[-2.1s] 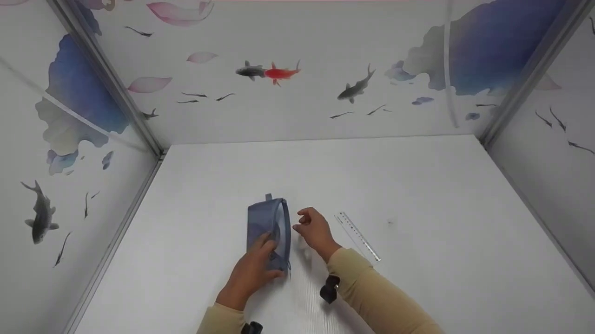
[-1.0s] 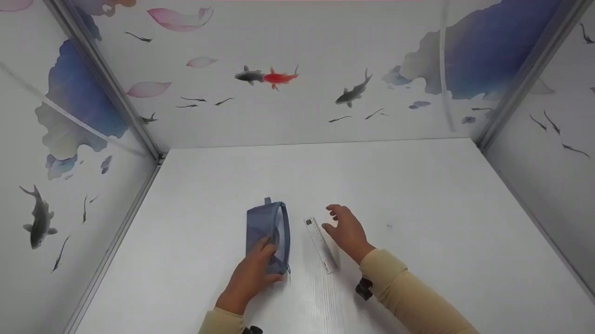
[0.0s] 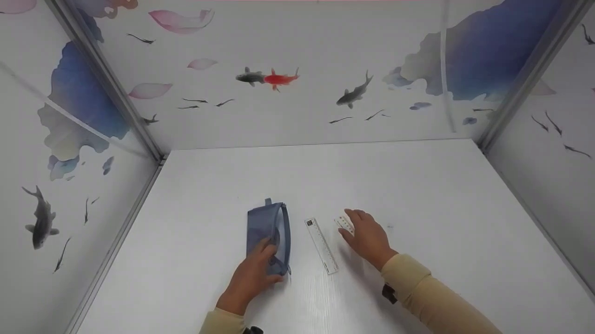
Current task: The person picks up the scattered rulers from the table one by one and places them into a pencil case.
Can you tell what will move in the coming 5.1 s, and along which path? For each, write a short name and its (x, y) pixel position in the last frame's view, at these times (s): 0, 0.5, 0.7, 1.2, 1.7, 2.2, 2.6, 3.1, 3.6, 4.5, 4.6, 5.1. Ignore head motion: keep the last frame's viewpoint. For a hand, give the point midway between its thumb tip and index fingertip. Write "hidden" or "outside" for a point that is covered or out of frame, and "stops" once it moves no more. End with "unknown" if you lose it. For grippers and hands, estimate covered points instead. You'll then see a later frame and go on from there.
right hand: (346, 220) (355, 224) (359, 227) (363, 234) (365, 240) (366, 241) (367, 244) (368, 245) stops

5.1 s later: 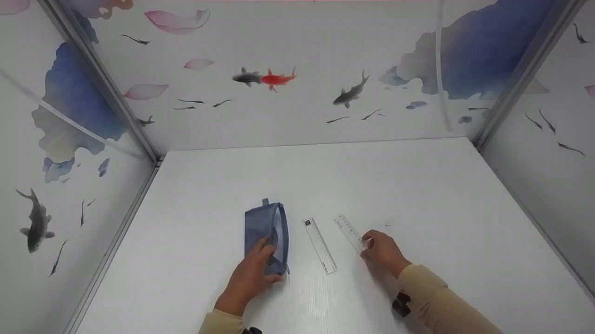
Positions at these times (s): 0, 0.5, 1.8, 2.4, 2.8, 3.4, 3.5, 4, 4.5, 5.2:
clear ruler with printed numbers: (356, 238) (356, 237) (345, 230) (333, 228) (324, 228) (313, 228) (310, 228) (302, 230) (294, 233) (286, 236)
right hand: (367, 247) (367, 244) (353, 236) (341, 235) (333, 234) (321, 234) (318, 235) (309, 237) (302, 238) (296, 237)

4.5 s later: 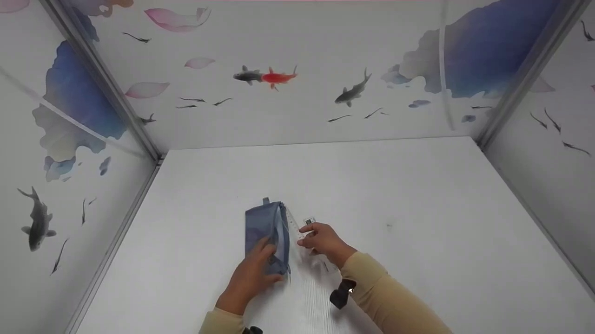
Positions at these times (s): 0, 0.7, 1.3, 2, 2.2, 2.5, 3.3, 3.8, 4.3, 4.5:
clear ruler with printed numbers: (295, 233) (287, 235) (284, 236) (279, 237) hidden hidden hidden hidden hidden hidden
right hand: (303, 238) (296, 237) (293, 238) (287, 240) (287, 240) (288, 239) (299, 232) (308, 229) (315, 230) (316, 230)

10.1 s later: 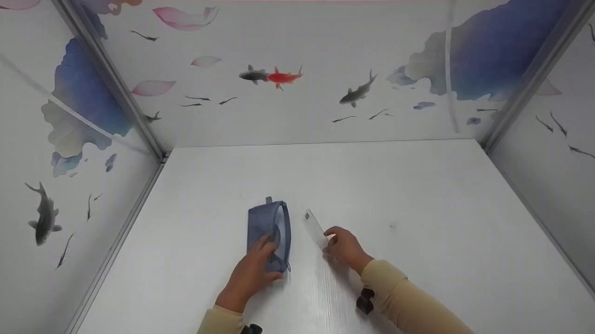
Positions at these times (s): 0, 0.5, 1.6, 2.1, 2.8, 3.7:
clear ruler with black square logo: (320, 236) (319, 231) (314, 229) (306, 230) (297, 234) (287, 234)
right hand: (328, 243) (328, 238) (320, 234) (313, 235) (303, 237) (295, 236)

